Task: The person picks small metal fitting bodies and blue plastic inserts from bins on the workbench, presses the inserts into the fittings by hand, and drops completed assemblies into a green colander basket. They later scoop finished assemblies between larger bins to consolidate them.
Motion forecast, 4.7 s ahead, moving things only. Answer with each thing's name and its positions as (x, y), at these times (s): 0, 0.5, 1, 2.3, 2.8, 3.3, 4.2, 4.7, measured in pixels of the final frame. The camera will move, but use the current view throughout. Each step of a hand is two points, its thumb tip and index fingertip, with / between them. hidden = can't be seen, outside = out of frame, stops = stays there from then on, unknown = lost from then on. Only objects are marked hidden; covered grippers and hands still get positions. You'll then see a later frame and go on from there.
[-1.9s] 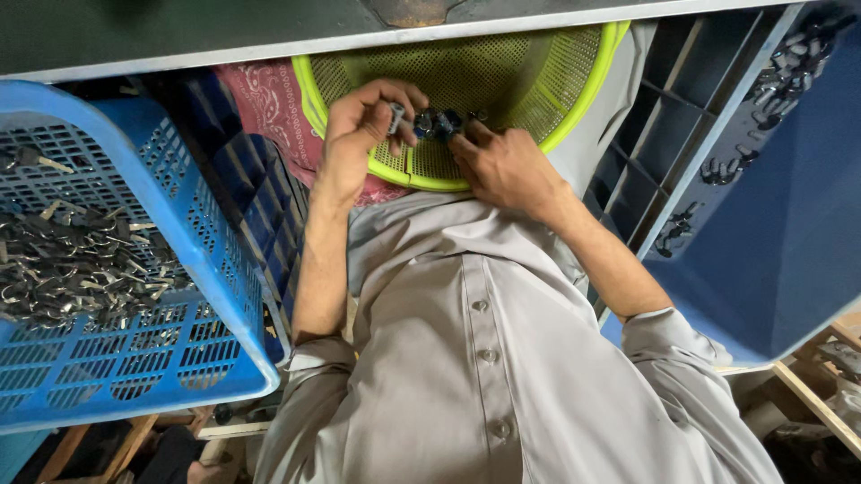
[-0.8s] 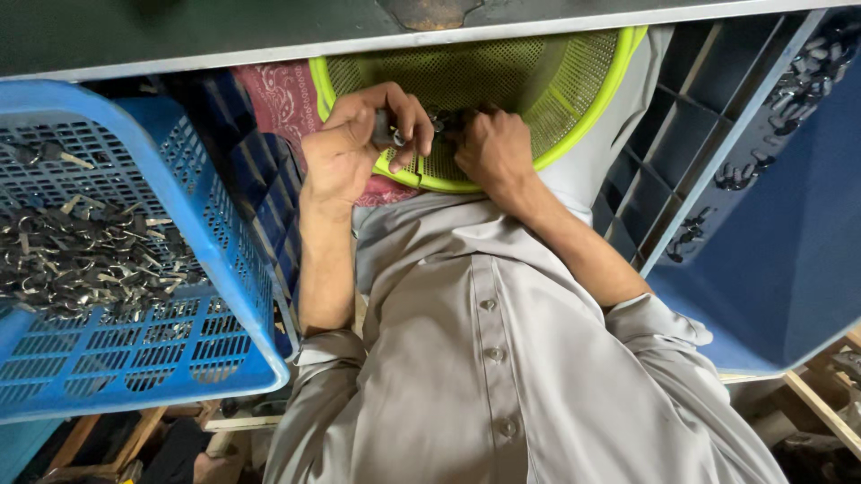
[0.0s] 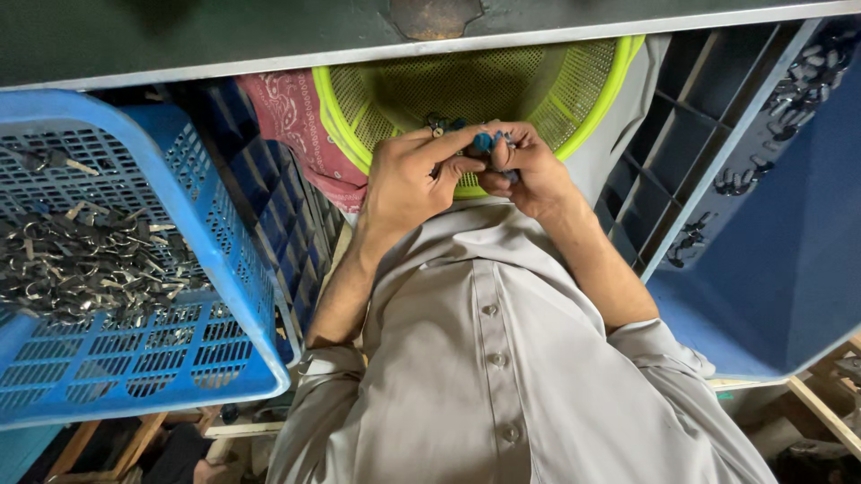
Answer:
green plastic colander: (474, 78) (474, 78) (474, 78) (474, 78) (474, 78) (474, 78) (546, 178) outside
small bunch of grey fittings: (492, 151) (501, 156) hidden (556, 129) hidden hidden hidden hidden
few blue inserts and metal bits: (441, 125) (441, 125) (441, 125) (441, 125) (441, 125) (441, 125) (517, 256) outside
left hand: (469, 160)/(477, 126) (468, 167)/(476, 141) (447, 137)/(456, 138) (462, 240)/(487, 201) (444, 212)/(442, 190) (360, 133)/(352, 130) (433, 235)/(401, 146) (547, 228)/(556, 96)

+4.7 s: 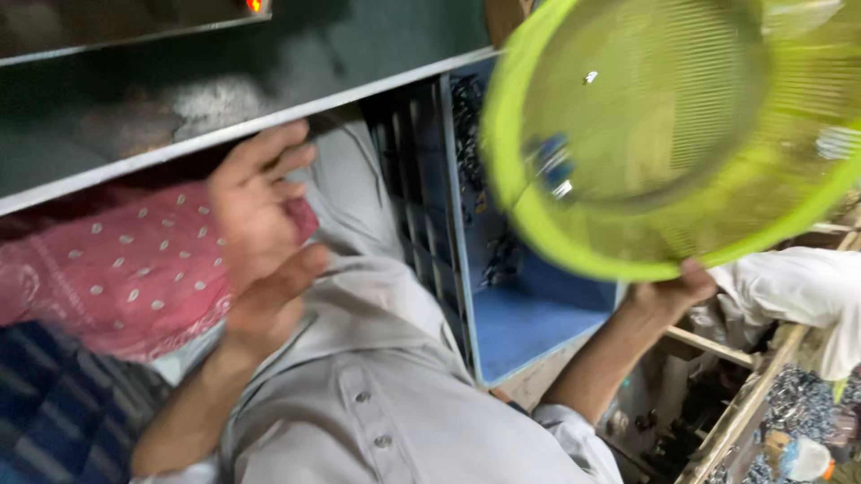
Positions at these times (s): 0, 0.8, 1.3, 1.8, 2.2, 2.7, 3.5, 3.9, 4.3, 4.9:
green plastic colander: (679, 114) outside (532, 239) (216, 203) (233, 200) (262, 232) (244, 213) (246, 197) (234, 197) (237, 175)
large blue plastic bin: (538, 242) (538, 242) (538, 242) (538, 242) (538, 242) (538, 242) (538, 242) (538, 242) (538, 242) (569, 230)
left hand: (318, 258)/(271, 153) (206, 231)/(195, 220) (198, 225)/(192, 209) (188, 254)/(174, 225) (256, 264)/(241, 232) (280, 266)/(265, 226) (272, 266)/(252, 219) (241, 256)/(219, 212) (237, 256)/(220, 211) (369, 237)/(381, 210)
right hand: (683, 263)/(702, 209) (758, 18)/outside (594, 262)/(597, 249) (346, 182)/(316, 166) (363, 204)/(333, 172) (387, 229)/(350, 194) (377, 207)/(347, 179) (376, 178)/(355, 175) (351, 159)/(336, 152) (437, 279)/(451, 247)

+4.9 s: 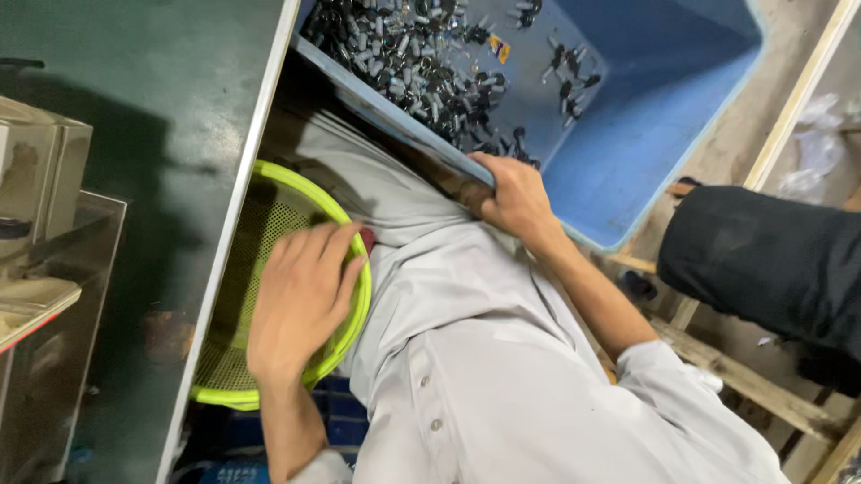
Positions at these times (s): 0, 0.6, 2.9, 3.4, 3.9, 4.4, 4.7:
large blue plastic bin: (545, 87) (512, 103) (500, 76) stops
left hand: (360, 261)/(353, 226) (380, 223)/(378, 204) (386, 219)/(387, 207) (423, 227)/(424, 216) (422, 235)/(423, 225) (425, 233)/(426, 224) (429, 238)/(430, 227)
right hand: (481, 195)/(471, 154) (497, 224)/(481, 188) (392, 41)/outside (503, 101)/(551, 65) (525, 101)/(554, 100) (501, 82)/(507, 75) (466, 84)/(479, 47)

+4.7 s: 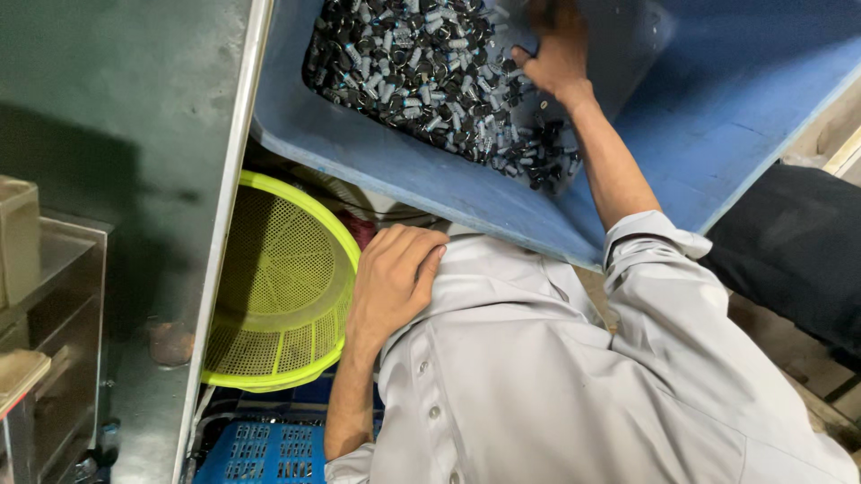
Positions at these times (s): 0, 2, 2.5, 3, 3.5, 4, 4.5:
handful of grey and black assemblies: hidden (496, 112) (461, 62) (433, 35) (447, 55) (554, 40) (332, 203)
right hand: (505, 39)/outside (535, 121)/(580, 123) (451, 47)/(413, 59) (359, 11)/(350, 62) (442, 1)/(407, 11) outside/(513, 0) (326, 258)/(312, 181)

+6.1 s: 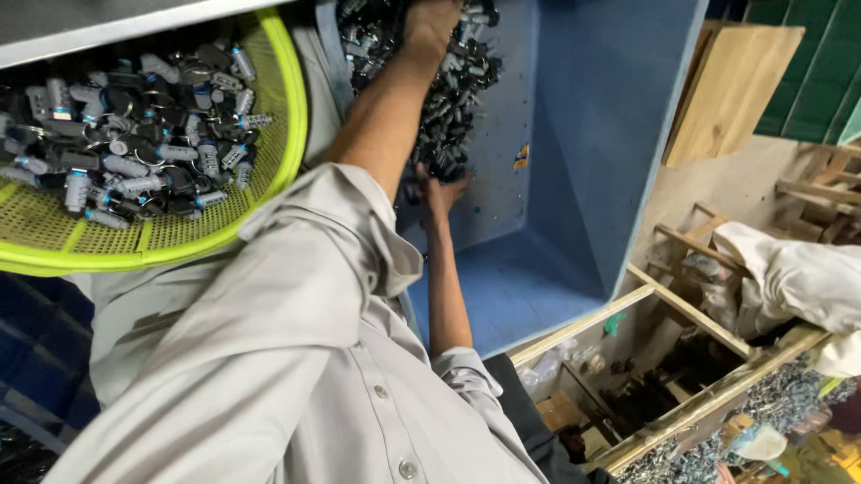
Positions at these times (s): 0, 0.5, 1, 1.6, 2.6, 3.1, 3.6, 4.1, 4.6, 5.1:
handful of grey and black assemblies: (451, 114) (461, 54) (463, 47) (568, 165) (144, 117) stops
handful of grey and black assemblies: hidden hidden hidden hidden (448, 44) (448, 44) (485, 52) (512, 87) (405, 155) (150, 119)
right hand: (419, 150)/(478, 156) (416, 47)/(468, 35) (410, 45)/(439, 13) (503, 138)/(532, 125) (402, 102)/(426, 89) (430, 141)/(512, 109) (427, 66)/(521, 45) (523, 67)/(532, 37) (352, 173)/(387, 112) (306, 132)/(324, 95)

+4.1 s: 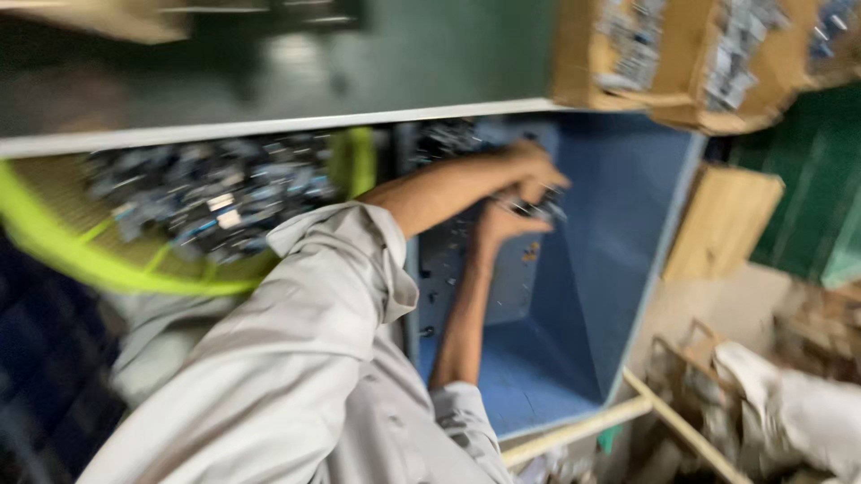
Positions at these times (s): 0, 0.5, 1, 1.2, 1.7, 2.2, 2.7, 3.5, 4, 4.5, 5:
handful of grey and black assemblies: (535, 199) (445, 246) (242, 186) (229, 185) (251, 203) stops
small heap of grey and black assemblies: (444, 141) (444, 141) (444, 141) (444, 141) (435, 163) (442, 162) (428, 165) (434, 176) (432, 181) (432, 186) (429, 210)
left hand: (520, 207)/(574, 185) (375, 308)/(421, 237) (225, 235)/(176, 156) (238, 253)/(220, 196) (281, 103)/(269, 95) (279, 98)/(264, 100) (279, 100)/(265, 100) (264, 109)/(268, 106) stops
right hand: (548, 186)/(556, 164) (399, 254)/(433, 208) (368, 215)/(393, 193) (487, 172)/(507, 164) (453, 138)/(472, 106) (441, 184)/(468, 158) (395, 204)/(446, 132) (377, 196)/(391, 124) (378, 185)/(381, 152) (388, 208)/(386, 179) (416, 261)/(433, 240)

